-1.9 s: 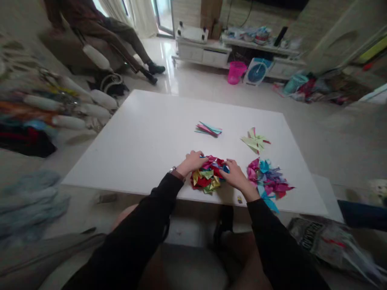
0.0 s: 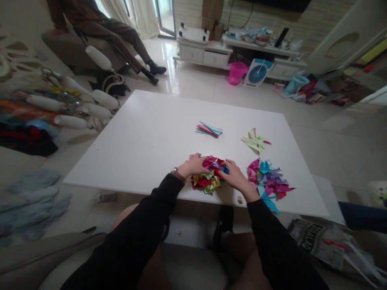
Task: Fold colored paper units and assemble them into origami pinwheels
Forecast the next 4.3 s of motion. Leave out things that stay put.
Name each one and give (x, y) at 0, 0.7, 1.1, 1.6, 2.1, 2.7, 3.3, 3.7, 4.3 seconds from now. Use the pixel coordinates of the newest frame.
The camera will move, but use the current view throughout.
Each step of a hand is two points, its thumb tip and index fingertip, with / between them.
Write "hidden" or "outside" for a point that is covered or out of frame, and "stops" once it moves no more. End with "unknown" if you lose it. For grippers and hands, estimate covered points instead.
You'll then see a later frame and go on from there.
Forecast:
bunch of small shiny multicolored origami pieces: (209, 174) (211, 174) (213, 174) (205, 172) (201, 169) (200, 170) (204, 165) (206, 168) (206, 168)
left hand: (211, 174)/(208, 160) (208, 183)/(212, 157) (210, 184)/(214, 163) (197, 163)/(200, 157) (148, 138)/(146, 134) (185, 170)/(186, 145) (198, 176)/(203, 167) (168, 146)/(170, 139) (175, 147)/(180, 137)
right hand: (218, 171)/(220, 166) (219, 171)/(219, 166) (215, 175)/(219, 163) (209, 180)/(209, 163) (209, 173)/(208, 169) (209, 167)/(211, 164) (211, 167)/(214, 158) stops

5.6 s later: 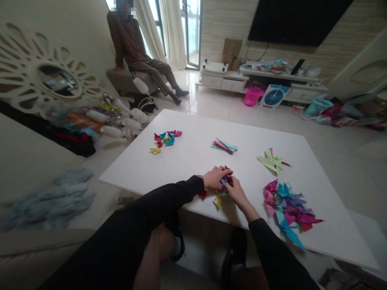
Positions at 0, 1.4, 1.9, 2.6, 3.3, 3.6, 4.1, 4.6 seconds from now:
bunch of small shiny multicolored origami pieces: (224, 185) (216, 190) (218, 189) (221, 181) (213, 174) (177, 142) (166, 141) (170, 145)
left hand: (225, 190)/(233, 172) (163, 138)/(161, 132) (209, 212)/(225, 191) (222, 189)/(222, 181) (212, 181)/(216, 176) (183, 145)/(182, 142) (171, 152)/(169, 142) (189, 151)/(191, 139)
right hand: (224, 182)/(225, 177) (224, 179)/(224, 174) (228, 178)/(228, 171) (226, 176)/(224, 181) (230, 175)/(228, 181) (230, 174)/(229, 180) (226, 176)/(226, 182) (223, 179)/(223, 183)

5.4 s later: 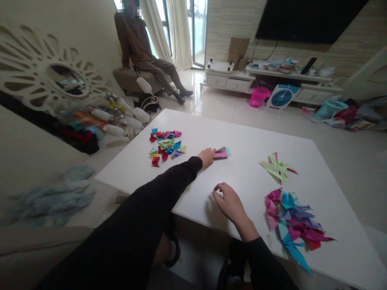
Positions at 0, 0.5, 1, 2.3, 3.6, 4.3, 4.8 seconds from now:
bunch of small shiny multicolored origami pieces: (166, 147) (166, 147) (171, 148) (186, 158) (165, 158) stops
stack of pink and blue folded paper triangles: (221, 153) (177, 131) (156, 137) stops
light blue folded paper triangle: (228, 151) (228, 151) (228, 151) (228, 151) (195, 142) (155, 148) (155, 148)
bunch of pink, purple and blue paper cranes: (294, 219) (294, 219) (294, 219) (294, 219) (294, 219) (290, 220) (260, 184)
small teal paper crane: (288, 201) (288, 201) (288, 201) (288, 201) (288, 201) (288, 201) (259, 177)
left hand: (212, 159)/(214, 154) (176, 142)/(173, 135) (173, 161)/(178, 146) (189, 176)/(194, 162) (184, 153)/(187, 150) (211, 197)/(214, 195) (219, 201)/(222, 199)
right hand: (215, 192)/(214, 194) (213, 195)/(212, 196) (210, 196)/(209, 198) (211, 198)/(209, 199) (211, 198)/(209, 199) (289, 208)/(310, 204) (258, 193)/(268, 189)

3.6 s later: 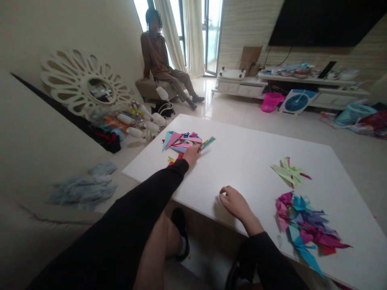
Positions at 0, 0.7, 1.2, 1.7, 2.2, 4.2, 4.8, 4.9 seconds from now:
light blue folded paper triangle: (207, 143) (171, 148) (171, 148) (171, 148) hidden hidden hidden hidden
bunch of pink, purple and blue paper cranes: (307, 222) (300, 221) (271, 186) (221, 164) (178, 146) stops
small teal paper crane: (300, 204) (300, 204) (268, 178) (226, 158) (226, 158) (226, 158) (246, 164) (236, 155)
left hand: (197, 153)/(199, 151) (222, 191)/(224, 190) (230, 197)/(232, 196) (207, 162)/(209, 162) (197, 156)/(198, 152) (189, 156)/(189, 155) (192, 158)/(192, 154) (192, 158)/(193, 154)
right hand: (221, 195)/(219, 196) (299, 209)/(322, 207) (268, 195)/(278, 191) unknown

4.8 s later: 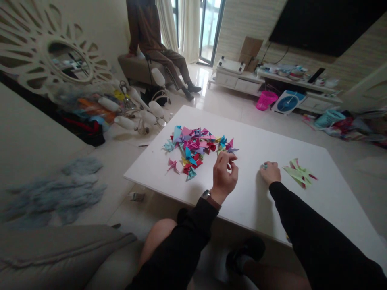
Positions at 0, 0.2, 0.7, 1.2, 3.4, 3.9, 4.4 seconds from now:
bunch of light green and magenta folded paper units: (300, 173) (300, 173) (300, 173) (294, 171) (230, 146) hidden hidden
small teal paper crane: (265, 166) (257, 157) (226, 141) (226, 141) hidden hidden hidden
left hand: (231, 164)/(237, 161) (231, 164)/(236, 161) (232, 165)/(238, 161) (237, 166)/(242, 162) (230, 164)/(234, 158) (226, 161)/(230, 155) (221, 158)/(224, 153)
right hand: (261, 167)/(262, 164) (254, 160)/(254, 154) (255, 154)/(257, 145) (291, 175)/(294, 166) (232, 147)/(230, 141) unknown

